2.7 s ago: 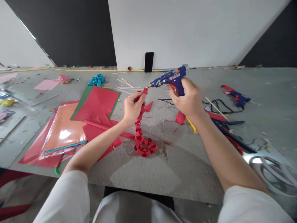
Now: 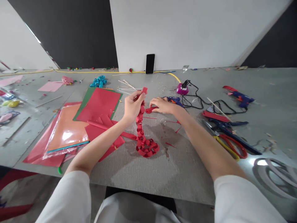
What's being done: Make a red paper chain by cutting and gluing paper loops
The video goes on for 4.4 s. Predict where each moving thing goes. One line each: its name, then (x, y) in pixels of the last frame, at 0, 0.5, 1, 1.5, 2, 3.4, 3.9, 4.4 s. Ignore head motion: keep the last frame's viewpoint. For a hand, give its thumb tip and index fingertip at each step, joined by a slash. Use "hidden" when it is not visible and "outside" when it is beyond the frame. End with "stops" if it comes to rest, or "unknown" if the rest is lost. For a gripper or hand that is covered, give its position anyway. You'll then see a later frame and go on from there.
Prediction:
folded red paper piece: (150, 110) (155, 94) (162, 89) (161, 92) (160, 94) (157, 98) stops
left hand: (145, 93)/(147, 96) (144, 92)/(145, 95) (154, 92)/(153, 97) (154, 96)/(153, 102) (152, 98)/(150, 105) (152, 103)/(149, 108) (152, 104)/(148, 109) (152, 104)/(151, 108)
right hand: (152, 110)/(151, 110) (153, 99)/(150, 98) (159, 96)/(154, 87) (161, 95)/(153, 89) (160, 98)/(153, 90) (158, 102)/(151, 93) (158, 102)/(151, 94) (156, 98)/(152, 99)

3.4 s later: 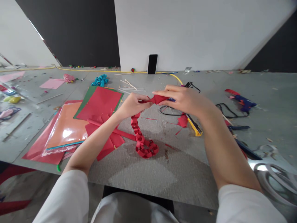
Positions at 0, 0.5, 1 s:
right hand: (160, 103)/(153, 94) (159, 103)/(152, 94) (158, 99)/(154, 100)

